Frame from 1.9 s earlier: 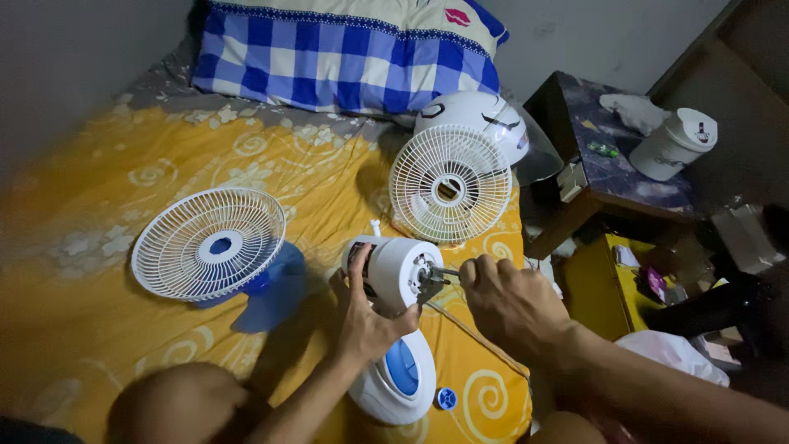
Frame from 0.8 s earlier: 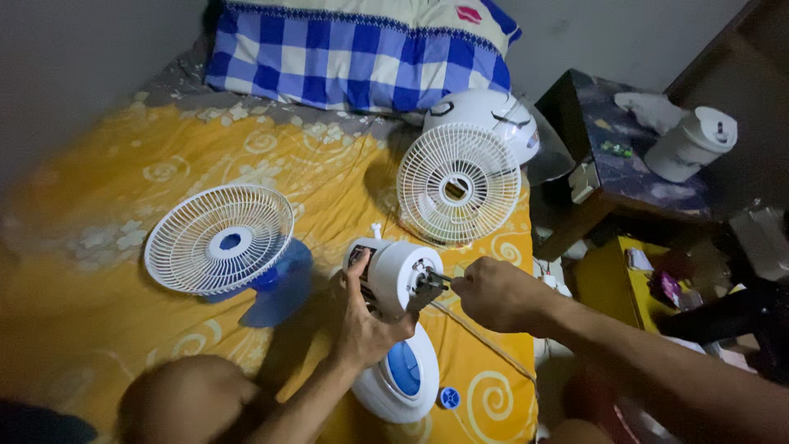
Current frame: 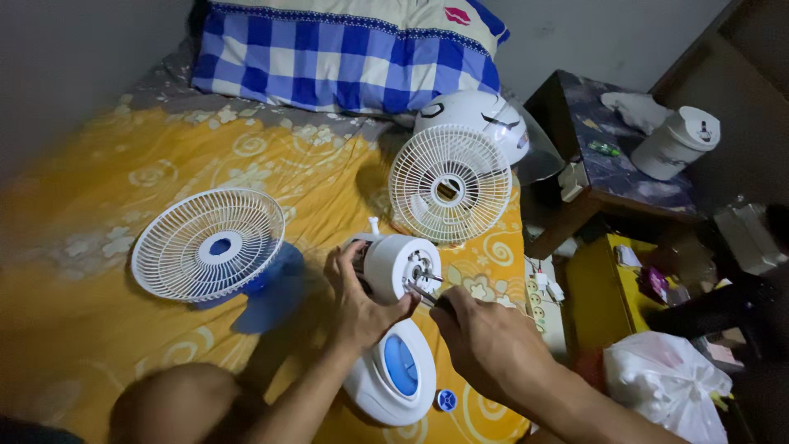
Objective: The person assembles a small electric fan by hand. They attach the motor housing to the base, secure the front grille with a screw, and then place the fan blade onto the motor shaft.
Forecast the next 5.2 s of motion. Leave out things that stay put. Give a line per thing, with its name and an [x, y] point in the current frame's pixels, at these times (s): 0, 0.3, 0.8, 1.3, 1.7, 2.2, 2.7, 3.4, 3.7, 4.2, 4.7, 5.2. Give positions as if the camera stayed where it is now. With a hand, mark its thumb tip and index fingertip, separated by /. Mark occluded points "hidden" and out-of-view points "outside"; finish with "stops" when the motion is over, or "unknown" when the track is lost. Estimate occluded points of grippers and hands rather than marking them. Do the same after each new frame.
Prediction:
white fan body with motor housing and base: [392, 302] [389, 302] [391, 302] [388, 301] [390, 303] [388, 311] [386, 309] [389, 305] [386, 307] [385, 299] [379, 289] [374, 283]
black-handled screwdriver: [441, 305] [435, 298] [428, 292] [426, 290] [428, 290] [473, 313] [441, 261] [440, 259] [437, 260] [442, 263] [434, 324] [434, 324]
left hand: [413, 296]/[359, 240] [414, 300]/[366, 231] [412, 300]/[369, 234] [414, 301]/[373, 235] [414, 301]/[371, 235] [400, 291]/[356, 228] [381, 296]/[355, 226] [387, 292]/[351, 224] [385, 296]/[347, 229] [380, 280]/[352, 220] [372, 258]/[348, 201] [364, 249]/[345, 191]
right hand: [437, 314]/[449, 304] [429, 310]/[445, 306] [451, 320]/[443, 285] [445, 312]/[442, 290] [424, 301]/[447, 296] [466, 327]/[489, 318] [407, 271]/[419, 279] [409, 269]/[425, 277] [407, 269]/[418, 278] [426, 269]/[422, 283] [425, 276]/[429, 272] [397, 228]/[396, 242]

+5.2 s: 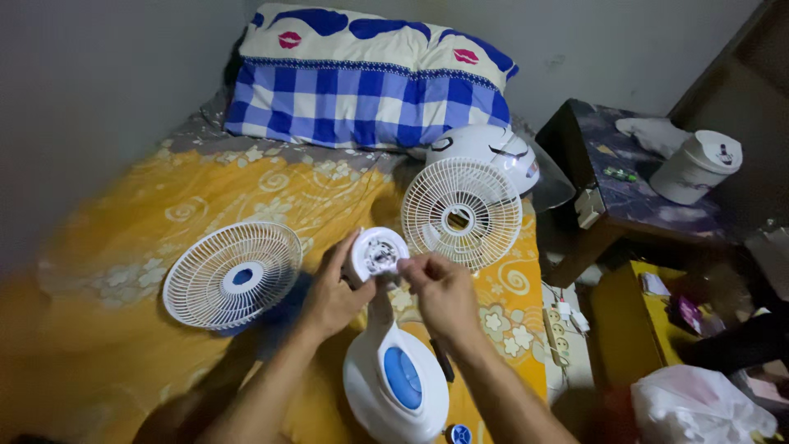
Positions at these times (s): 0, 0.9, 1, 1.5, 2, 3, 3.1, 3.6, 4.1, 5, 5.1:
white fan body with motor housing and base: [382, 316] [388, 332] [386, 328] [389, 297] [388, 287] [390, 317] stops
white rear fan grille with open hub: [461, 216] [461, 216] [461, 216] [461, 216] [461, 216] [453, 145] [429, 170] [395, 223] [397, 258] [395, 243] [394, 242]
left hand: [374, 281]/[355, 227] [393, 318]/[391, 250] [389, 315]/[386, 246] [389, 296]/[380, 234] [387, 282]/[381, 210] [305, 130]/[338, 143] [291, 113]/[346, 132] [303, 209]/[328, 177] [346, 196]/[348, 143] [315, 215]/[309, 191] [316, 230]/[308, 207]
right hand: [403, 262]/[403, 275] [419, 322]/[417, 282] [421, 317]/[418, 271] [469, 308]/[460, 302] [501, 246]/[530, 239] [508, 216]/[534, 184] [508, 238]/[517, 206] [509, 236]/[542, 190] [472, 231]/[470, 213] [467, 247]/[472, 239] [468, 239]/[469, 226]

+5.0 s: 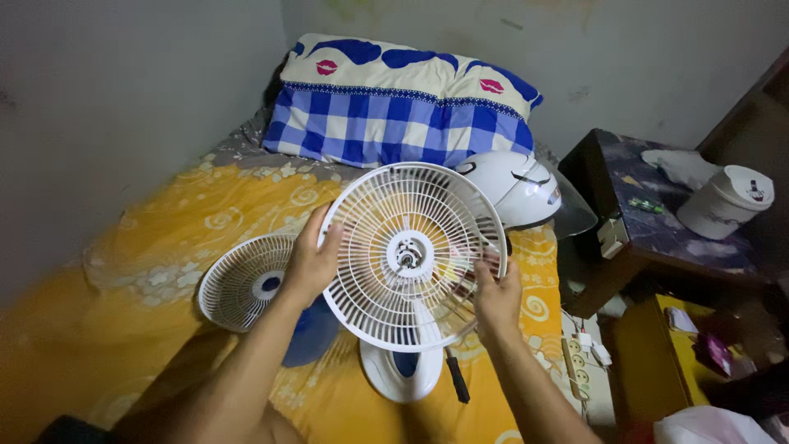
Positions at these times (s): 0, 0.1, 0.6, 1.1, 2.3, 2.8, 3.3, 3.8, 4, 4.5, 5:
small metal screw: hidden hidden hidden hidden hidden hidden outside [438, 384] [431, 354] [411, 278] [410, 279]
left hand: [339, 225]/[335, 204] [339, 239]/[332, 219] [388, 215]/[371, 156] [334, 224]/[327, 200] [334, 279]/[313, 254] [355, 281]/[315, 254] [360, 287]/[318, 254] stops
right hand: [478, 263]/[484, 256] [480, 255]/[481, 243] [434, 187]/[432, 170] [468, 244]/[491, 210] [468, 233]/[469, 198] [469, 234]/[475, 199] [469, 417]/[467, 414] outside/[444, 432] [453, 377]/[453, 380] [416, 284]/[415, 279] [413, 279]/[415, 274]

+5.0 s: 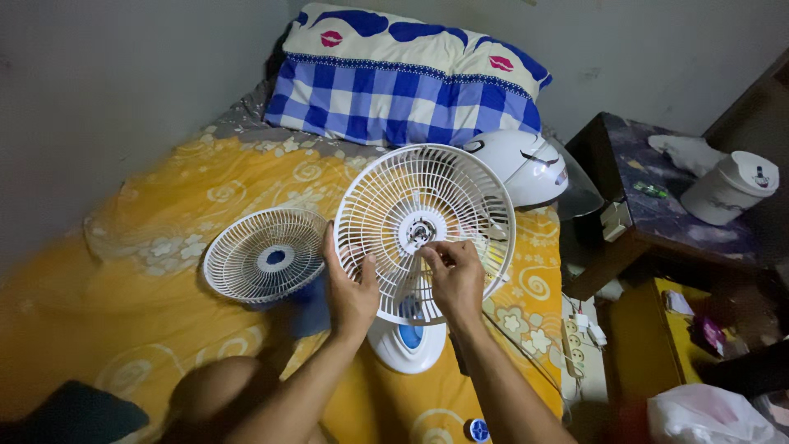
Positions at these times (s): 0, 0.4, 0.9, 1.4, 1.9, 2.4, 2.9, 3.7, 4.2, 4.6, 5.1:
black-handled screwdriver: [459, 353] [459, 353] [459, 353] [459, 353] [459, 353] [459, 353] [459, 353] [537, 289] [454, 281] [452, 277] [449, 270]
left hand: [371, 257]/[329, 224] [373, 258]/[333, 225] [375, 259]/[335, 227] [374, 259]/[335, 226] [374, 259]/[335, 224] [373, 260]/[335, 225] [373, 254]/[333, 218] [373, 237]/[335, 199] [388, 246]/[358, 212] stops
right hand: [423, 251]/[425, 247] [426, 251]/[429, 247] [425, 252]/[433, 250] [420, 250]/[433, 256] [420, 247]/[433, 258] [419, 249]/[430, 257] [470, 264]/[471, 275] [535, 307]/[545, 293] [452, 291]/[450, 267] [448, 281]/[451, 262] [453, 270]/[455, 269]

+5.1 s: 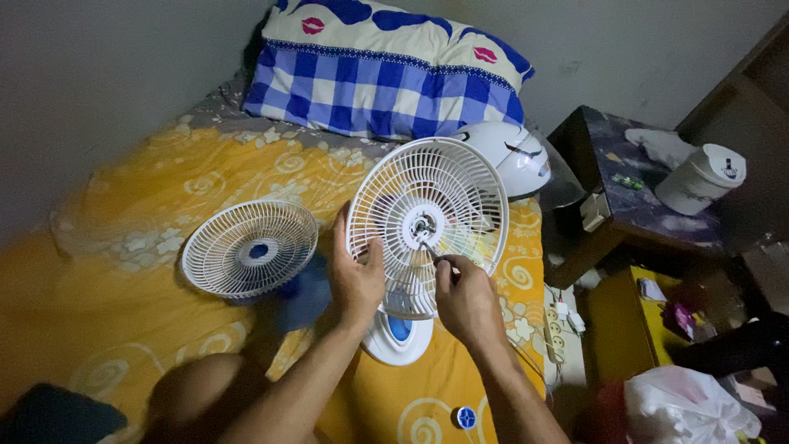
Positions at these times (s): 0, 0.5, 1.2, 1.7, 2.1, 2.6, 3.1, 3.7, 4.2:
black-handled screwdriver: [440, 261] [439, 259] [429, 250] [429, 249] [433, 254] stops
right hand: [442, 262]/[444, 261] [437, 262]/[439, 255] [457, 272]/[439, 250] [436, 245]/[459, 250] [447, 255]/[465, 268] [443, 261]/[460, 273] [449, 267]/[461, 266] [451, 268]/[459, 264] [457, 270]/[456, 256]

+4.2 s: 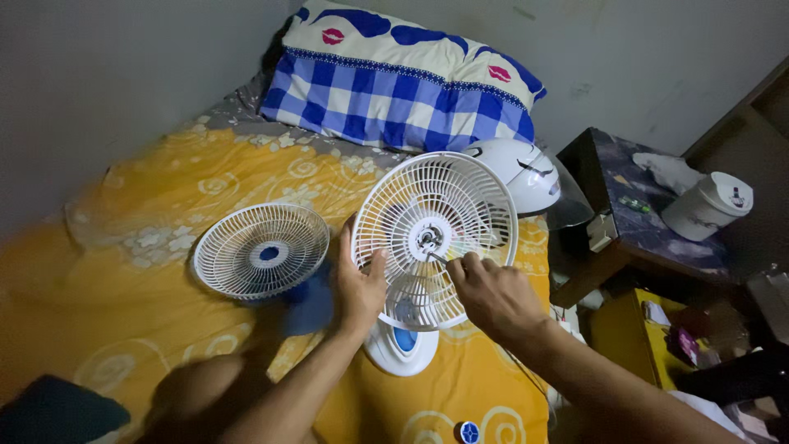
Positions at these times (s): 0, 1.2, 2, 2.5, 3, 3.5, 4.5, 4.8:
white fan body with motor housing and base: [407, 308] [407, 308] [407, 308] [407, 308] [407, 308] [397, 306] [397, 295] [396, 295]
white rear fan grille with open hub: [433, 239] [436, 240] [436, 240] [429, 242] [435, 240] [433, 242] [448, 269] [447, 268]
black-handled screwdriver: [449, 264] [448, 259] [447, 263] [439, 263] [444, 263] [442, 261] [452, 276] [458, 280]
left hand: [382, 252]/[356, 219] [385, 252]/[360, 217] [386, 251]/[362, 216] [381, 254]/[357, 219] [387, 249]/[365, 216] [397, 186]/[412, 189] [400, 218]/[389, 224] [416, 230]/[406, 217]
right hand: [466, 283]/[465, 268] [462, 275]/[470, 253] [451, 269]/[463, 281] [456, 277]/[462, 272] [447, 259]/[458, 279] [456, 280]/[459, 271] [460, 290]/[465, 289] [461, 288]/[472, 287]

